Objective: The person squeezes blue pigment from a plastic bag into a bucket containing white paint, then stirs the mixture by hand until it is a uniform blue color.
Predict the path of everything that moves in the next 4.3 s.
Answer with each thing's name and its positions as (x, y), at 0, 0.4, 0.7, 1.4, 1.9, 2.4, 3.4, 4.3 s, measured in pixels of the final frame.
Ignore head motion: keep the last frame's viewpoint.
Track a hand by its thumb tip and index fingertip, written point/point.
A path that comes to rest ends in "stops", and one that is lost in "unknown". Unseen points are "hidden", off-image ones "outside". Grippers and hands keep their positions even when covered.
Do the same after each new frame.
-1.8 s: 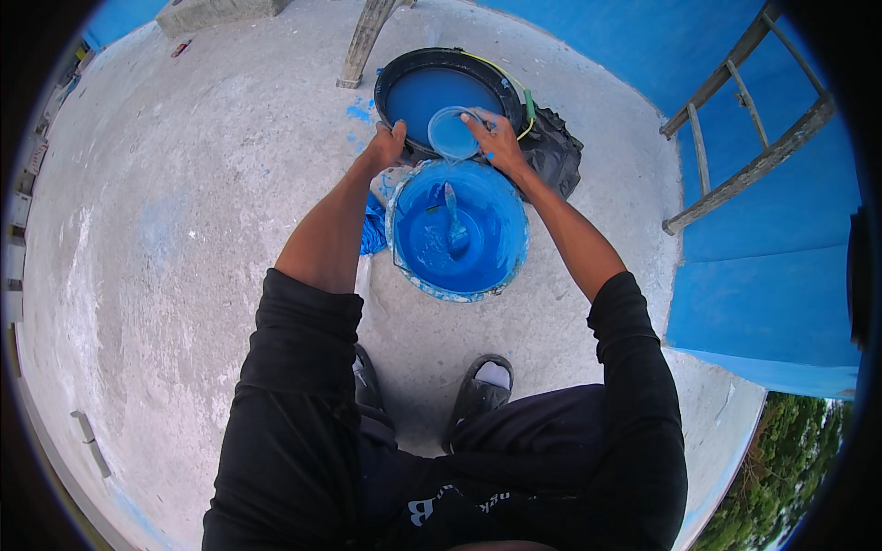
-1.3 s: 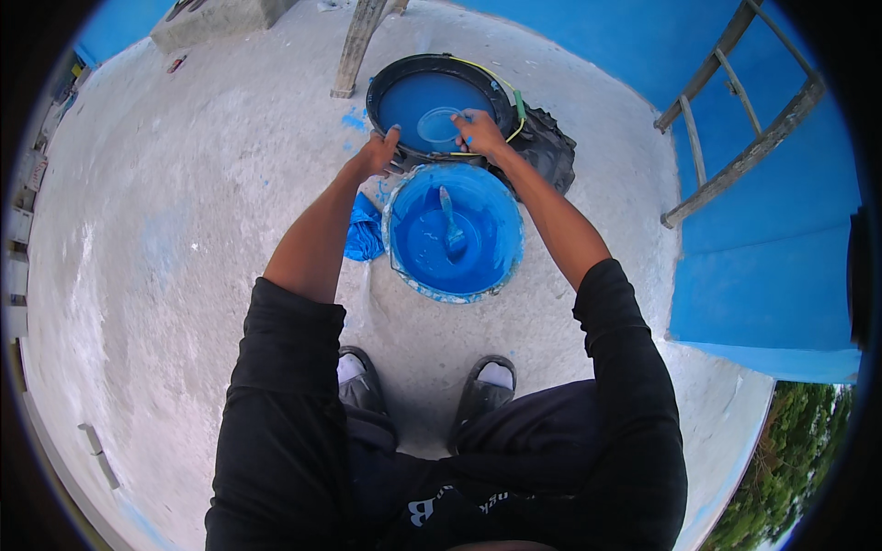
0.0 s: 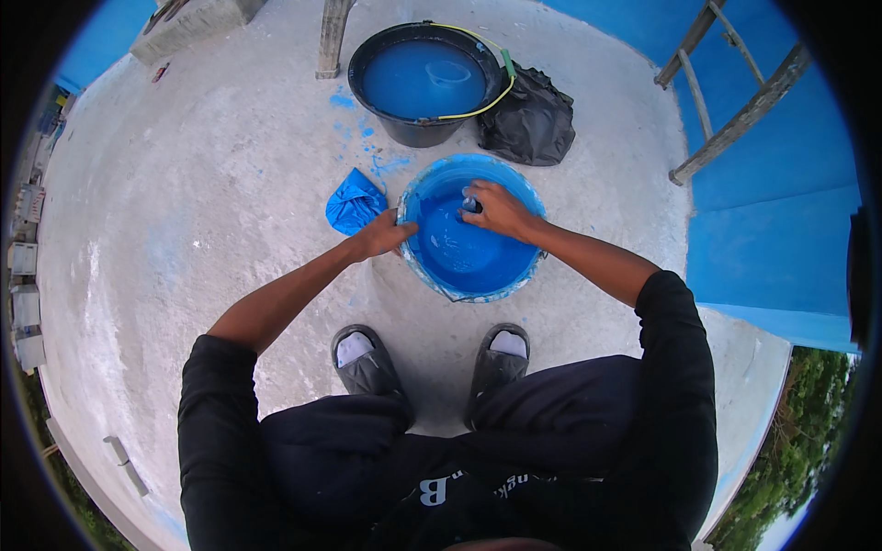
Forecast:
paint-covered paintbrush: (470, 207) (463, 229) (468, 209) (460, 222) (455, 229) (467, 241) (451, 256) (453, 219)
right hand: (463, 217)/(462, 196) (454, 238)/(453, 221) (463, 215)/(462, 198) (459, 230)/(453, 214) (452, 245)/(444, 230) (478, 248)/(474, 242) (461, 267)/(455, 257) (451, 231)/(445, 218)

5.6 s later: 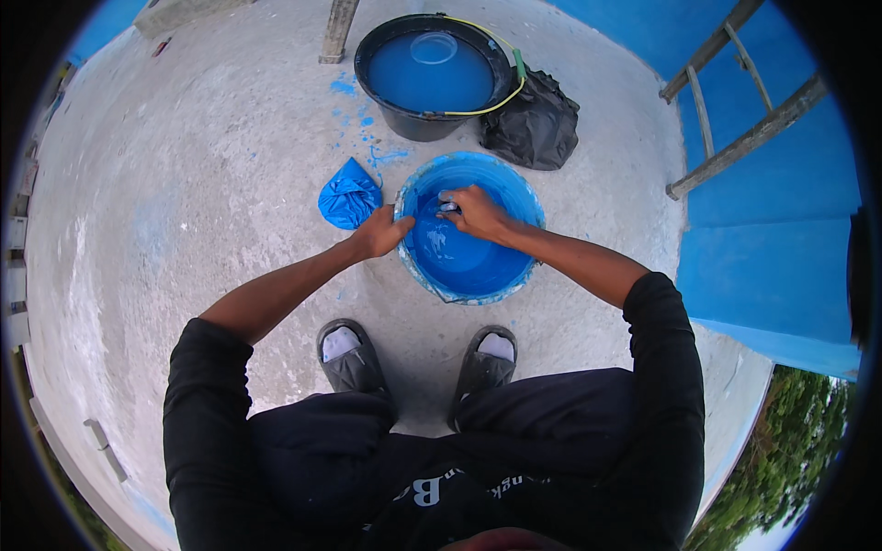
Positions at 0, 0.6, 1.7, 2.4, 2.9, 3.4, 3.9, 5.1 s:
paint-covered paintbrush: (446, 208) (456, 210) (446, 231) (458, 209) (448, 219) (450, 240) (452, 256) (443, 251)
right hand: (446, 217)/(441, 207) (455, 220)/(456, 215) (447, 241)/(448, 242) (459, 222)/(449, 213) (448, 228)/(439, 223) (454, 248)/(444, 247) (467, 261)/(458, 260) (452, 254)/(441, 256)

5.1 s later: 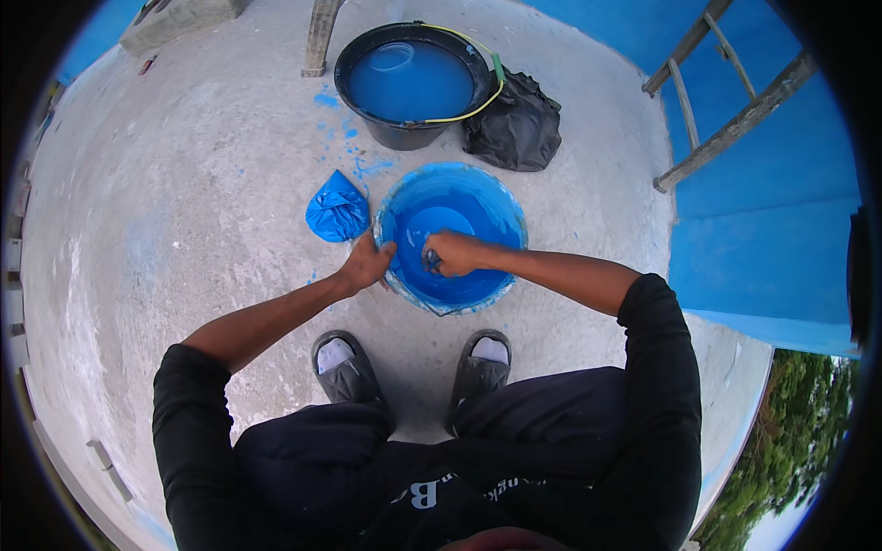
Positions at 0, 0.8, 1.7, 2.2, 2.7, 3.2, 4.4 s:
paint-covered paintbrush: (431, 259) (436, 225) (440, 218) (440, 226) (433, 238) (433, 245) (437, 244)
right hand: (441, 262)/(430, 264) (448, 243)/(439, 239) (454, 237)/(441, 236) (447, 238)/(434, 237) (439, 247)/(422, 246) (443, 254)/(423, 256) (436, 256)/(425, 255)

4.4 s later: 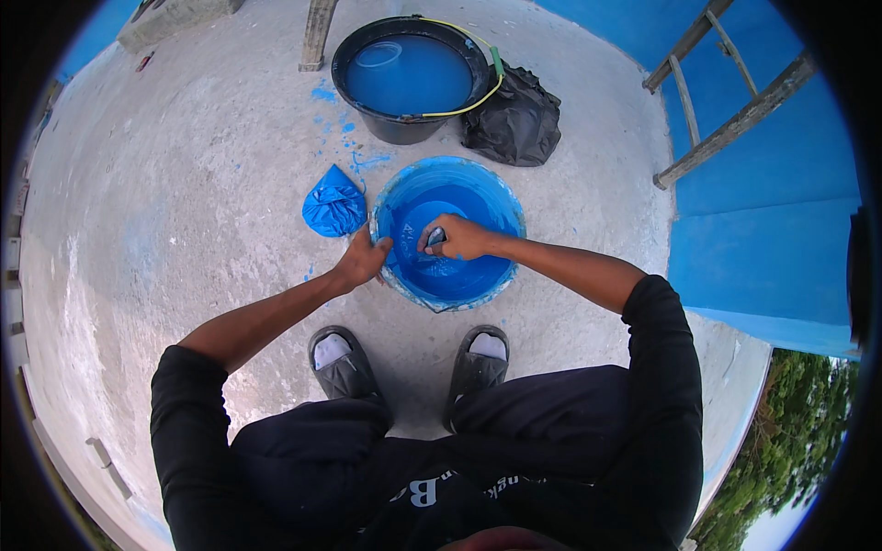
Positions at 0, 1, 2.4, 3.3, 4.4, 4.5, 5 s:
paint-covered paintbrush: (434, 238) (448, 223) (435, 233) hidden hidden hidden hidden
right hand: (433, 250)/(423, 250) (458, 242)/(449, 239) (445, 241)/(435, 235) unknown

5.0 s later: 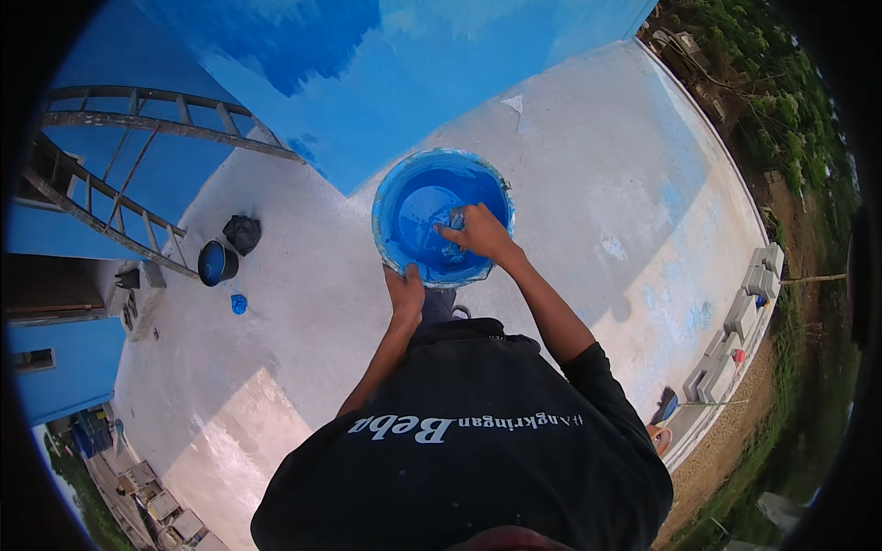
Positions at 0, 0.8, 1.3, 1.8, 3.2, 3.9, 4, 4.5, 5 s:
blue paint bucket: (442, 218) (481, 123) (475, 99) (478, 87) (474, 101) (469, 101) (467, 100) (463, 105) (468, 97)
paint-covered paintbrush: (453, 229) (486, 118) (491, 92) (473, 81) (460, 82) (455, 80) (465, 75) (478, 89) (485, 86)
left hand: (414, 267)/(399, 248) (445, 154)/(430, 146) (444, 132)/(420, 127) (452, 121)/(424, 118) (447, 135)/(423, 135) (442, 133)/(413, 132) (440, 133)/(412, 132) (435, 133)/(410, 130) (441, 125)/(411, 125)
right hand: (440, 227)/(456, 230) (473, 115)/(490, 122) (486, 74)/(491, 97) (463, 82)/(477, 83) (450, 83)/(454, 85) (444, 79)/(446, 84) (454, 74)/(457, 78) (469, 95)/(470, 94) (478, 87)/(488, 95)

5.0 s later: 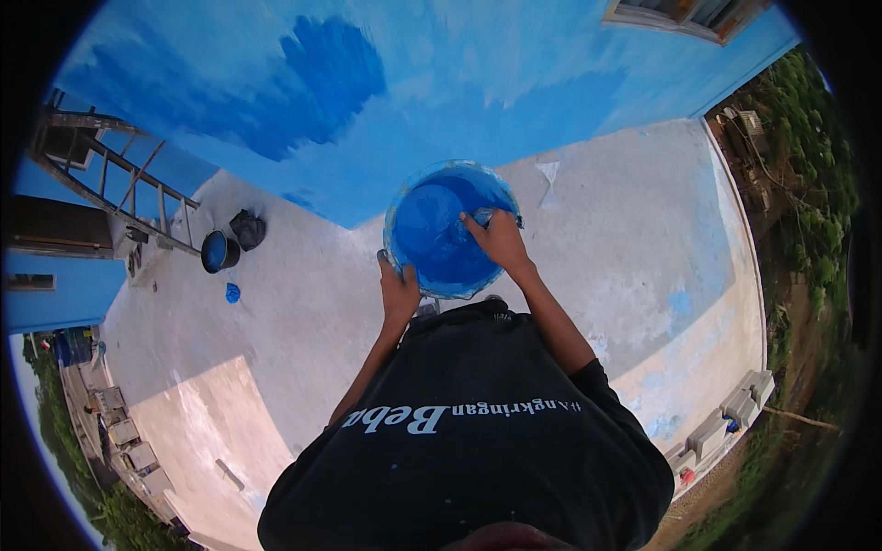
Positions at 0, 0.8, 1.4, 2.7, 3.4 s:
blue paint bucket: (451, 229) (468, 243) (467, 252) (460, 255) (456, 247)
paint-covered paintbrush: (473, 222) (456, 248) (469, 246) (465, 253) (456, 239)
left hand: (406, 265)/(380, 249) (417, 263)/(404, 242) (417, 270)/(403, 249) (414, 280)/(396, 262) (412, 274)/(396, 257)
right hand: (463, 224)/(474, 232) (456, 260)/(463, 247) (462, 235)/(463, 244) (454, 256)/(459, 261) (445, 257)/(457, 251)

